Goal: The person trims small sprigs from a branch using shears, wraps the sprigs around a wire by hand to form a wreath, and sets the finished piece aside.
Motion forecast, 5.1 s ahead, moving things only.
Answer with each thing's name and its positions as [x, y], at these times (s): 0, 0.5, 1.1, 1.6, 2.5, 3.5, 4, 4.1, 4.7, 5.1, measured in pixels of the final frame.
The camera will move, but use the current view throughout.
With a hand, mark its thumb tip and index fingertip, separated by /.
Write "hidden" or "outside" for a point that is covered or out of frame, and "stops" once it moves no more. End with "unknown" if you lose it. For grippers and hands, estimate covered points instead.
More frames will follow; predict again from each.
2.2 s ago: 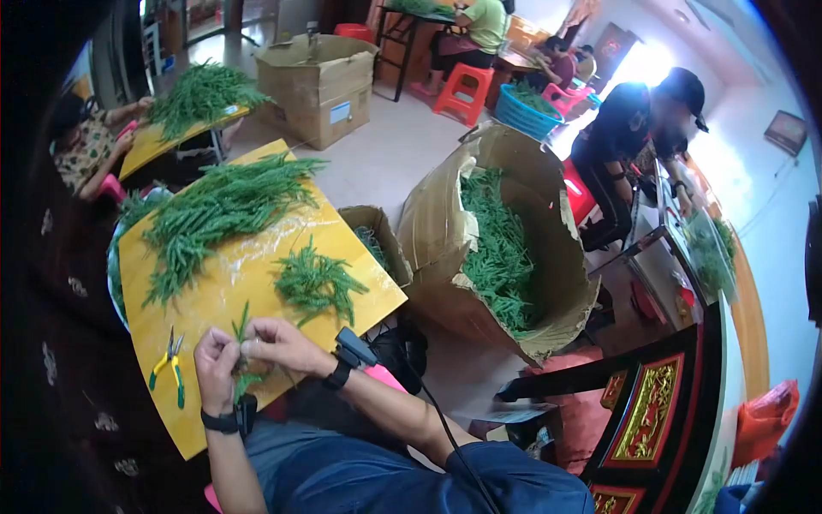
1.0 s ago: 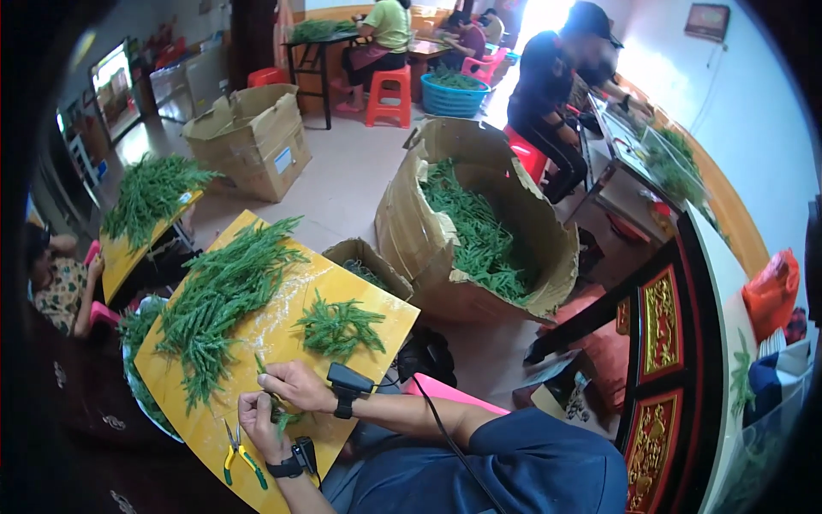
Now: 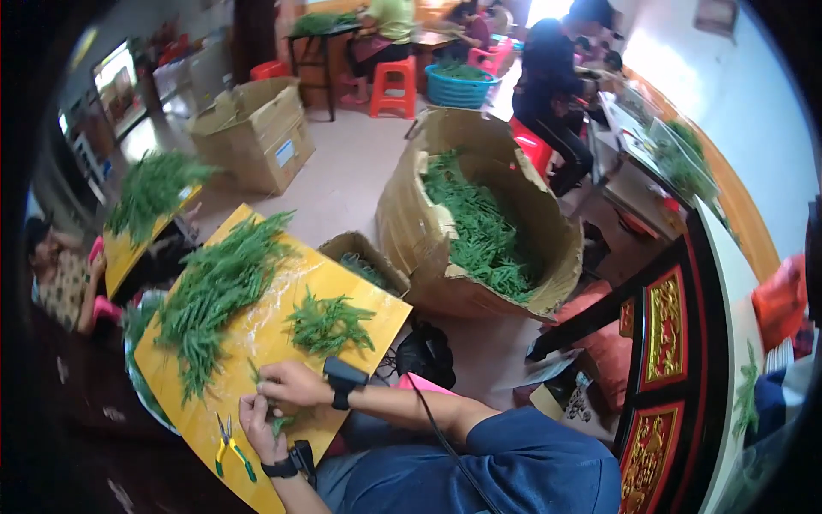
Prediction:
small green sprig wreath on wire: [271, 409] [285, 397] [290, 392] [272, 399] [277, 413] [284, 428] [287, 413] [294, 414] [274, 413] [278, 414]
left hand: [257, 394]/[261, 402] [269, 390]/[269, 392] [273, 387]/[273, 386] [258, 390]/[260, 390] [260, 398]/[264, 402] [261, 414]/[263, 416] [266, 404]/[269, 406] [270, 402]/[273, 405] [257, 405]/[261, 409] [258, 405]/[263, 412]
right hand: [262, 381]/[274, 385] [270, 374]/[284, 383] [276, 370]/[288, 376] [278, 387]/[265, 380] [280, 396]/[267, 395] [281, 410]/[274, 406] [274, 396]/[275, 393] [274, 393]/[276, 391] [276, 395]/[267, 391] [279, 396]/[267, 391]

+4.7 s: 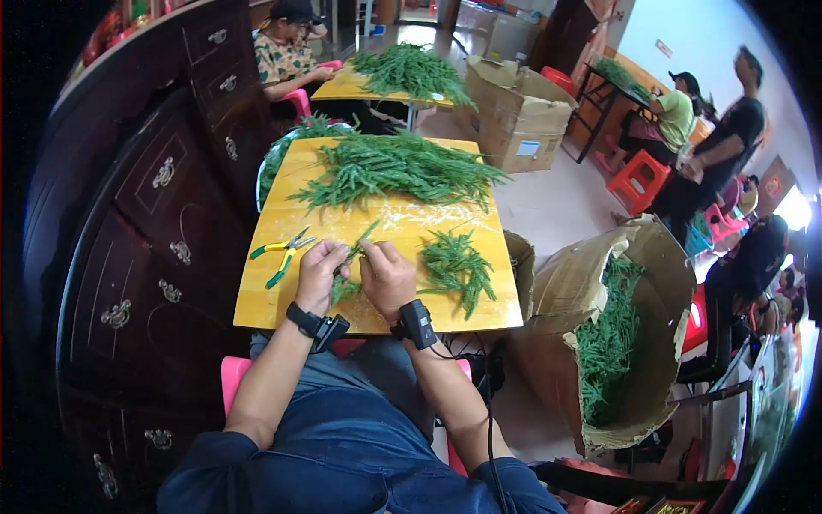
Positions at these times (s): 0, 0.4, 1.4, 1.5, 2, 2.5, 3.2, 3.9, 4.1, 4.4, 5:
small green sprig wreath on wire: [349, 266] [350, 271] [339, 287] [336, 285] [340, 282] [343, 280] [343, 267] [341, 276] [343, 281] [337, 282] [343, 275]
right hand: [367, 258]/[367, 248] [367, 263]/[366, 249] [353, 278]/[352, 270] [352, 276]/[347, 275] [353, 273]/[351, 265] [359, 264]/[361, 255] [365, 255]/[372, 244] [363, 265]/[362, 252] [364, 267]/[364, 255] [353, 275]/[353, 258] [362, 258]/[362, 253]

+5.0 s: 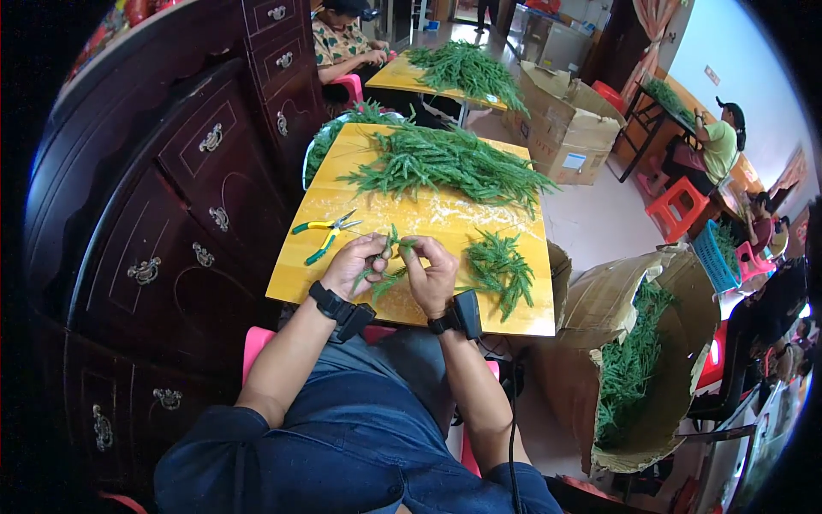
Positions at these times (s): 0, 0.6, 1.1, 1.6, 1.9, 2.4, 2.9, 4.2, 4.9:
yellow and green shears: [330, 227] [330, 227] [330, 227] [330, 227] [330, 227] [330, 227] [330, 227] [358, 273] [379, 249]
small green sprig wreath on wire: [387, 262] [396, 266] [393, 266] [392, 253] [395, 258] [399, 259] [394, 262] [417, 241] [421, 239]
left hand: [384, 238]/[383, 244] [390, 243]/[389, 245] [386, 238]/[384, 241] [388, 237]/[389, 234] [392, 240]/[392, 239] [396, 244]/[397, 241] [389, 239]/[393, 236] [347, 288]/[363, 280] [373, 265]/[402, 260]
right hand: [408, 248]/[409, 243] [409, 249]/[405, 253] [407, 246]/[399, 249] [411, 243]/[404, 239] [410, 243]/[403, 241] [413, 236]/[405, 245] [409, 239]/[402, 247] [435, 230]/[432, 240] [443, 228]/[440, 237]

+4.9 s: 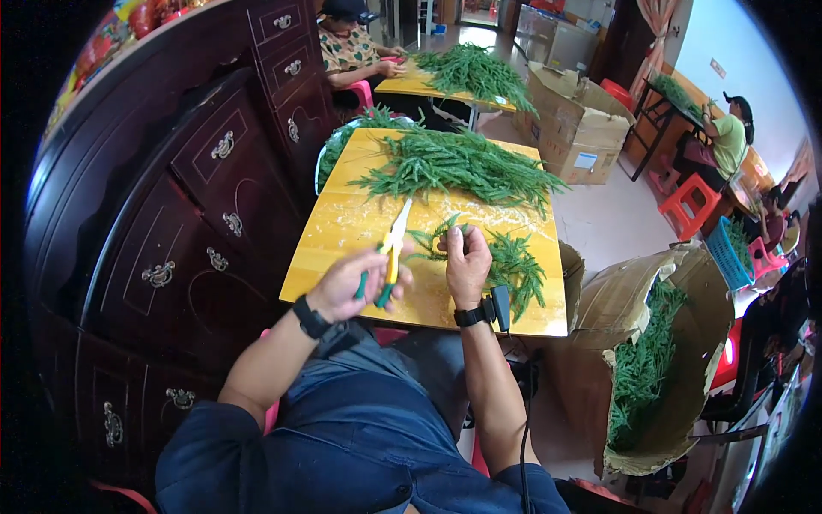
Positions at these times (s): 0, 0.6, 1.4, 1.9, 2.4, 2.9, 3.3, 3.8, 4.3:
yellow and green shears: [390, 251] [405, 235] [411, 240] [415, 247] [419, 252] [425, 260] [424, 263] [377, 242] [362, 250]
small green sprig wreath on wire: [433, 242] [429, 244] [430, 247] [429, 252] [427, 261] [435, 268] [435, 271] [409, 263] [416, 281]
left hand: [385, 267]/[414, 262] [400, 261]/[404, 250] [410, 263]/[415, 250] [410, 271]/[411, 258] [413, 275]/[416, 257] [421, 283]/[427, 277] [422, 284]/[428, 280] [381, 256]/[396, 250] [366, 264]/[382, 258]
right hand: [454, 230]/[451, 239] [441, 235]/[446, 243] [437, 239]/[442, 244] [433, 242]/[440, 246] [434, 245]/[440, 253] [442, 250]/[452, 258] [443, 252]/[451, 259] [424, 250]/[425, 248] [531, 232]/[536, 227]

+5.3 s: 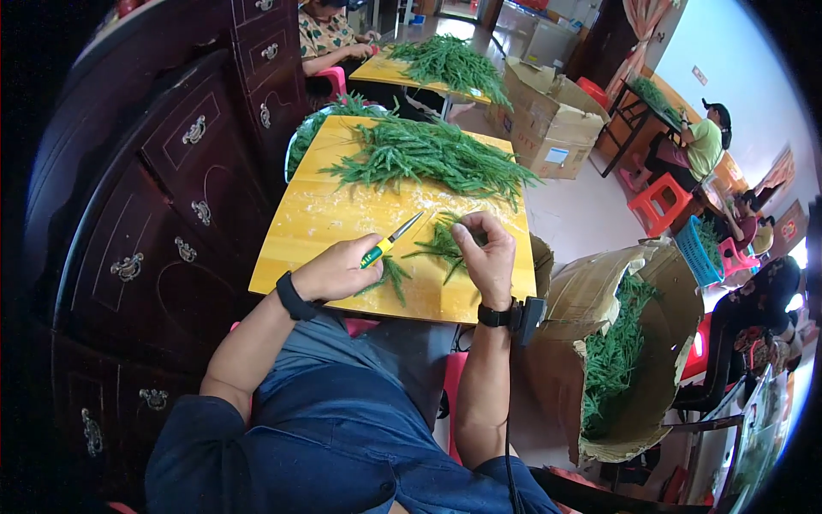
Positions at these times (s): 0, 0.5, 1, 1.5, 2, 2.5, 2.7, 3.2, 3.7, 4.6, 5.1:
yellow and green shears: [384, 245] [385, 235] [387, 239] [388, 243] [388, 247] [381, 240] [379, 237] [385, 240] [395, 240] [410, 243] [423, 241]
small green sprig wreath on wire: [444, 245] [435, 251] [438, 253] [444, 259] [440, 262] [438, 254] [436, 249] [426, 246] [418, 255] [425, 259] [435, 258]
left hand: [379, 272]/[381, 258] [384, 261]/[385, 247] [383, 263]/[384, 241] [384, 268]/[385, 250] [386, 271]/[385, 256] [381, 265]/[386, 248] [380, 262]/[383, 246] [382, 267]/[384, 245] [389, 268]/[393, 249] [401, 268]/[401, 248] [420, 261]/[418, 246]
right hand: [459, 229]/[464, 227] [444, 232]/[449, 226] [453, 225]/[452, 229] [459, 226]/[451, 228] [453, 231]/[440, 237] [471, 230]/[452, 225] [456, 238]/[451, 228] [436, 237]/[437, 234] [425, 237]/[430, 238] [434, 238]/[439, 237] [443, 238]/[449, 236]

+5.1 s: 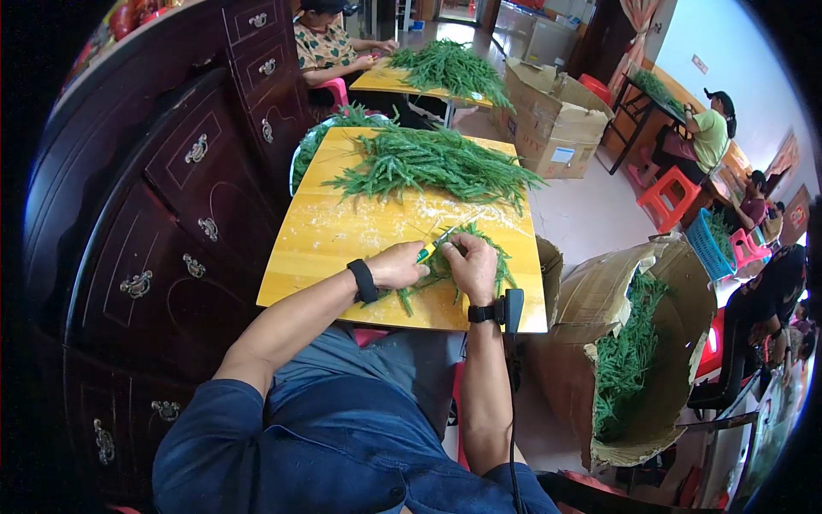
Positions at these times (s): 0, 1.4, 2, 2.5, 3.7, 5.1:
yellow and green shears: [429, 249] [398, 243] [345, 229] [391, 249] [409, 239] [417, 244]
small green sprig wreath on wire: [398, 293] [398, 293] [347, 275] [330, 258] stops
small green sprig wreath on wire: [441, 266] [419, 270] [376, 260] [361, 248] stops
small green sprig wreath on wire: hidden hidden [480, 247] [482, 240] [454, 244] [436, 260]
left hand: [426, 269]/[424, 254] [407, 259]/[410, 252] [354, 242]/[358, 236] [397, 271]/[403, 260] [409, 266]/[415, 253] [417, 270]/[418, 254]
right hand: [448, 246]/[454, 243] [431, 251]/[436, 231] [464, 254]/[465, 241] [489, 233]/[491, 224] [470, 232]/[461, 231] [443, 233]/[441, 239]

